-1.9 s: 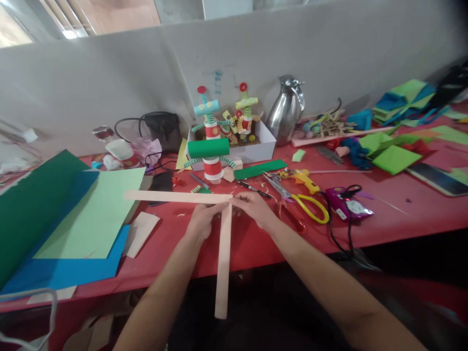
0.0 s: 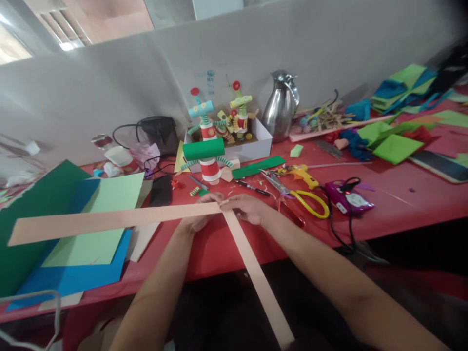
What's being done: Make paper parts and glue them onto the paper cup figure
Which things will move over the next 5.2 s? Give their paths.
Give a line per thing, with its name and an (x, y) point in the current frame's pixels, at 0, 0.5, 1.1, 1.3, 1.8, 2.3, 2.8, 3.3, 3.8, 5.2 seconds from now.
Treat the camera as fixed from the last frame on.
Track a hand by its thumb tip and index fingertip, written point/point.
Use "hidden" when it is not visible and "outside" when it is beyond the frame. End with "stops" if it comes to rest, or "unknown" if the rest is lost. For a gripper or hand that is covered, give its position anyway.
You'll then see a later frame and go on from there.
joined peach paper strips: (224, 208) (225, 207) (228, 197) (226, 198) (227, 200) (230, 200) (230, 198) (224, 199) (221, 200) (220, 202)
left hand: (217, 206)/(218, 203) (219, 206)/(218, 203) (226, 199)/(225, 199) (225, 199)/(224, 200) (229, 203)/(230, 200) (227, 207)/(227, 197) (227, 201)/(223, 198) (220, 201)/(218, 200) stops
right hand: (220, 209)/(222, 208) (222, 209)/(221, 207) (225, 197)/(231, 199) (225, 197)/(229, 199) (228, 196)/(230, 201) (228, 195)/(230, 198) (228, 195)/(225, 196) (225, 205)/(220, 194) (223, 201)/(222, 197) (219, 202)/(220, 199)

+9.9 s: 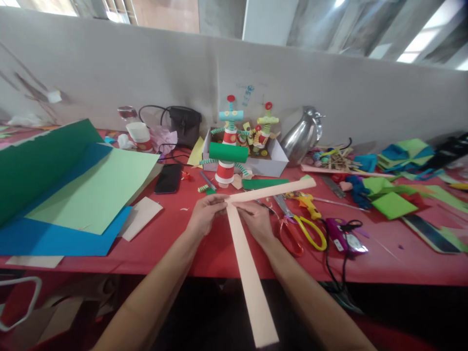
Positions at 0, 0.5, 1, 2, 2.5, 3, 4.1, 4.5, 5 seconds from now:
joined peach paper strips: (231, 202) (236, 199) (236, 197) (241, 202) (234, 196) (238, 200) (240, 199) (237, 204) (235, 203)
left hand: (230, 204)/(228, 197) (234, 204)/(232, 199) (235, 204)/(232, 197) (240, 207)/(235, 199) (231, 197)/(229, 197) (234, 203)/(231, 201) (236, 204)/(234, 212) (229, 207)/(229, 202) (230, 204)/(232, 203)
right hand: (237, 209)/(232, 204) (236, 203)/(236, 204) (238, 202)/(238, 203) (240, 202)/(257, 195) (245, 199)/(257, 191) (244, 201)/(240, 204) (243, 201)/(242, 205) (243, 205)/(239, 206) (237, 209)/(238, 203)

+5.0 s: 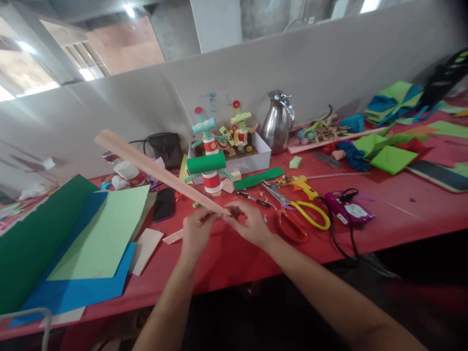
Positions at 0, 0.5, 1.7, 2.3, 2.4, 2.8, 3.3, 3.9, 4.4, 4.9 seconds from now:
joined peach paper strips: (223, 212) (224, 212) (224, 220) (223, 219) (224, 218) (225, 221) (226, 218) (229, 208) (225, 211) (225, 216)
right hand: (225, 218)/(225, 212) (225, 216)/(227, 222) (225, 218)/(227, 217) (226, 218)/(226, 214) (226, 218)/(227, 215) (229, 215)/(226, 215) (228, 219)/(230, 208) (231, 208)/(232, 209) (226, 212)/(226, 212) (237, 206)/(237, 194)

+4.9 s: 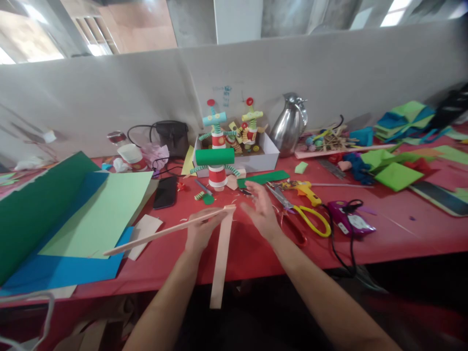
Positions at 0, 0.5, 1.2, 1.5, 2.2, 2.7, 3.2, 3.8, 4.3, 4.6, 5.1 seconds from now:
joined peach paper strips: (229, 211) (230, 215) (231, 212) (229, 212) (234, 215) (244, 203) (238, 200) (232, 207) stops
left hand: (224, 214)/(225, 210) (227, 214)/(228, 210) (229, 213)/(227, 209) (225, 213)/(223, 209) (233, 220)/(233, 220) (209, 224)/(215, 211) (234, 203)/(232, 206) (230, 207)/(229, 209) (228, 206)/(228, 206) (231, 206)/(230, 207) (227, 204)/(228, 205)
right hand: (244, 202)/(244, 190) (231, 211)/(228, 213) (232, 209)/(231, 211) (230, 212)/(231, 213) (233, 211)/(234, 216) (247, 198)/(248, 197) (240, 198)/(241, 200) (235, 206)/(236, 204) stops

